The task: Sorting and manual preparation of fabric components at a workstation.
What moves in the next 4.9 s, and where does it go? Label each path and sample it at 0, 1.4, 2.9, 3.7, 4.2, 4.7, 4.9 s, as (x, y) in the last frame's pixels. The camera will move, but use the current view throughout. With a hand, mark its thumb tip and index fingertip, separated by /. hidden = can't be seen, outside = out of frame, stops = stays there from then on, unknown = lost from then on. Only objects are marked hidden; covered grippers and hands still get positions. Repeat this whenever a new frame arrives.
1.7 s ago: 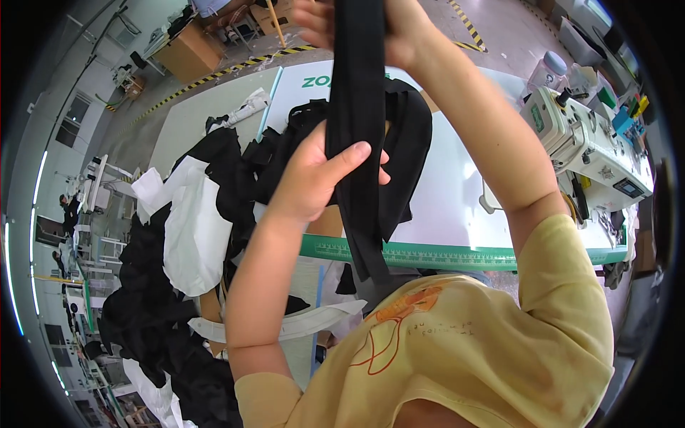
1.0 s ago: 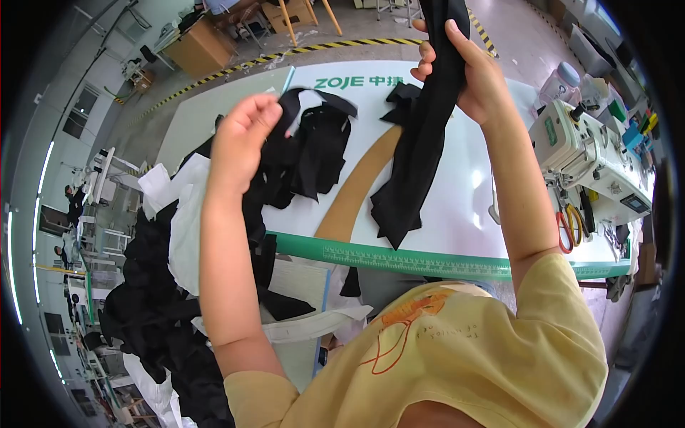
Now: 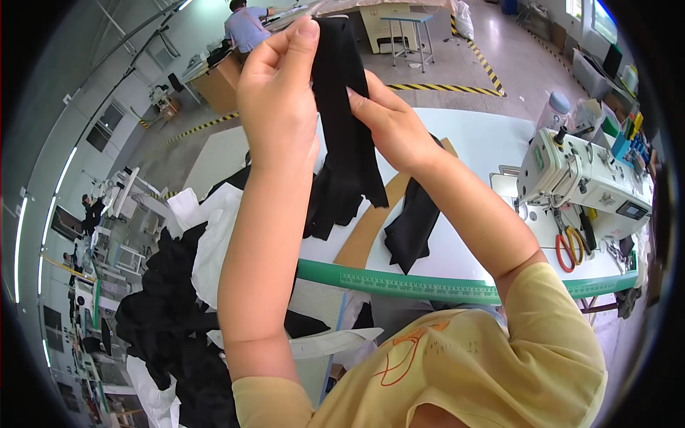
bundle of narrow black fabric strips: (345, 112) (379, 164) (402, 142) (399, 182) (353, 204) (351, 192) (345, 195)
left hand: (307, 24)/(311, 29) (306, 83)/(304, 44) (348, 110)/(366, 24) (420, 190)/(389, 150) (304, 177)/(284, 177) (365, 193)/(337, 171) (352, 190)/(331, 170)
right hand: (345, 82)/(325, 79) (375, 142)/(360, 150) (381, 99)/(379, 90) (397, 134)/(390, 139) (367, 170)/(373, 168) (364, 166)/(357, 181) (363, 183)/(363, 182)

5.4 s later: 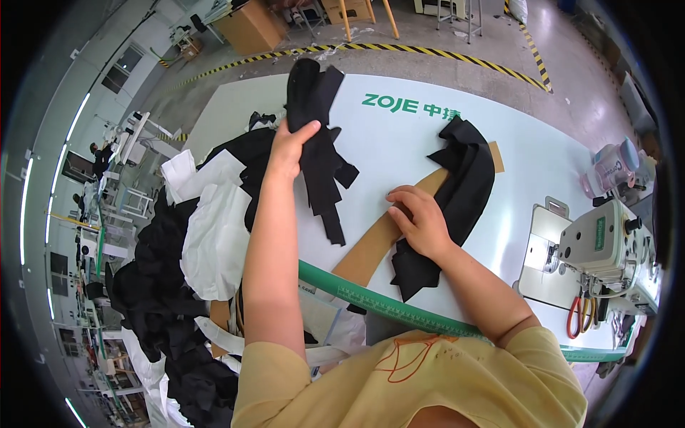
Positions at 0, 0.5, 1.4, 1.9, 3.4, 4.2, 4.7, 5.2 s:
wide curved black fabric band: hidden hidden hidden (277, 293) (461, 223) (414, 219) (422, 231) (426, 237)
wide black fabric band with notched end: hidden hidden hidden (284, 298) (454, 238) (418, 231) (426, 241) (433, 247)
left hand: (321, 128)/(308, 115) (327, 138)/(302, 117) (208, 371)/(191, 354) (274, 316)/(258, 305) (434, 231)/(436, 199) (376, 215)/(387, 205) (389, 233)/(401, 221) (388, 236)/(399, 227)
right hand: (394, 209)/(394, 200) (401, 208)/(401, 197) (353, 175)/(351, 159) (296, 323)/(282, 296) (531, 305)/(529, 300) (512, 318)/(514, 310) (456, 227)/(460, 212) (523, 216)/(522, 221)

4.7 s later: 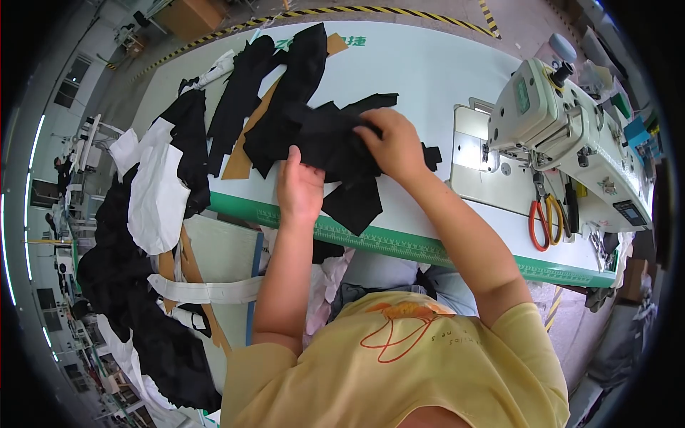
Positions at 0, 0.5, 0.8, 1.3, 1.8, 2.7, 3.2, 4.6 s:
wide curved black fabric band: (326, 139) (328, 141) (336, 145) (331, 145) (320, 147) (372, 54) (604, 246) (445, 213)
wide black fabric band with notched end: (334, 150) (339, 151) (344, 156) (340, 158) (332, 162) (355, 77) (603, 282) (438, 237)
narrow black fabric offcuts: (428, 157) (428, 157) (428, 157) (428, 157) (428, 157) (428, 157) (361, 147) (225, 254)
left hand: (292, 145)/(307, 136) (292, 149)/(305, 141) (290, 150)/(304, 140) (290, 149)/(303, 142) (285, 152)/(305, 132) (304, 175)/(290, 155) (340, 150)/(346, 131) (238, 261)/(217, 219)
right hand: (362, 131)/(366, 117) (433, 106)/(433, 111) (454, 116)/(452, 113) (463, 146)/(471, 117) (337, 144)/(345, 125) unknown

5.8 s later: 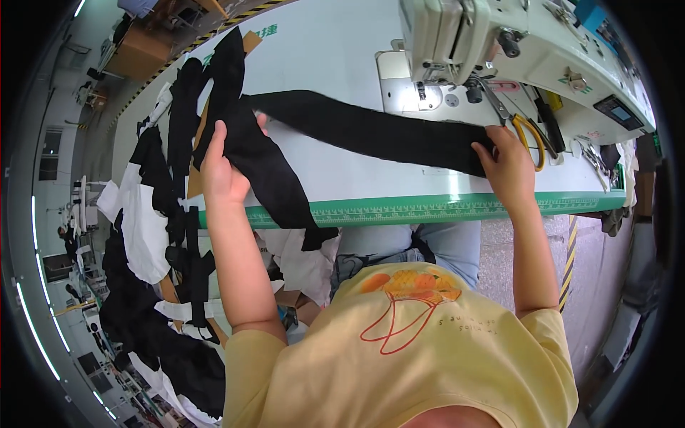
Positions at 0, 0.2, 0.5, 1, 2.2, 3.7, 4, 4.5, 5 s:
wide curved black fabric band: (375, 133) (365, 133) (401, 183) stops
wide black fabric band with notched end: (260, 160) (273, 158) (373, 179) (381, 179) (277, 230) (420, 178) (418, 178) stops
left hand: (221, 120)/(249, 113) (247, 131)/(282, 119) (345, 238)/(362, 214) (294, 157)/(286, 139) (132, 174)/(115, 186) (343, 164)/(332, 161) (335, 164)/(321, 161) (328, 167)/(312, 164) (330, 169)/(314, 165)
right hand: (477, 147)/(487, 136) (426, 160)/(434, 131) (403, 150)/(404, 141) (472, 175)/(479, 168) (370, 215)/(338, 176) (488, 180)/(498, 162) (486, 183)/(497, 165) (480, 182)/(492, 165) (481, 182)/(491, 166)

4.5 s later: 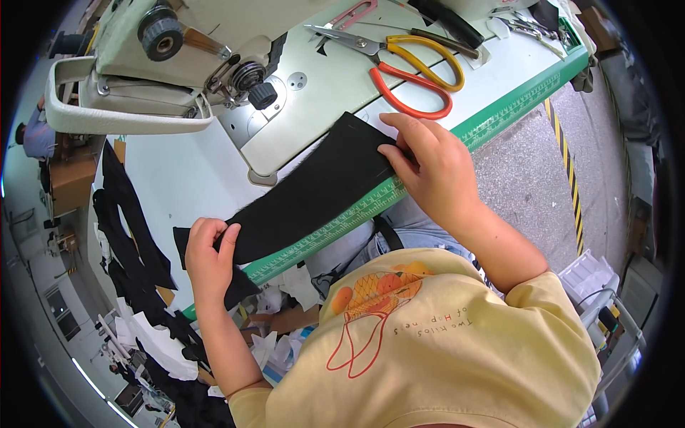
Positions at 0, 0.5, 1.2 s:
wide black fabric band with notched end: (310, 196) (310, 195) (280, 217)
right hand: (389, 151)/(392, 122) (390, 150)/(391, 123) (398, 161)/(374, 150)

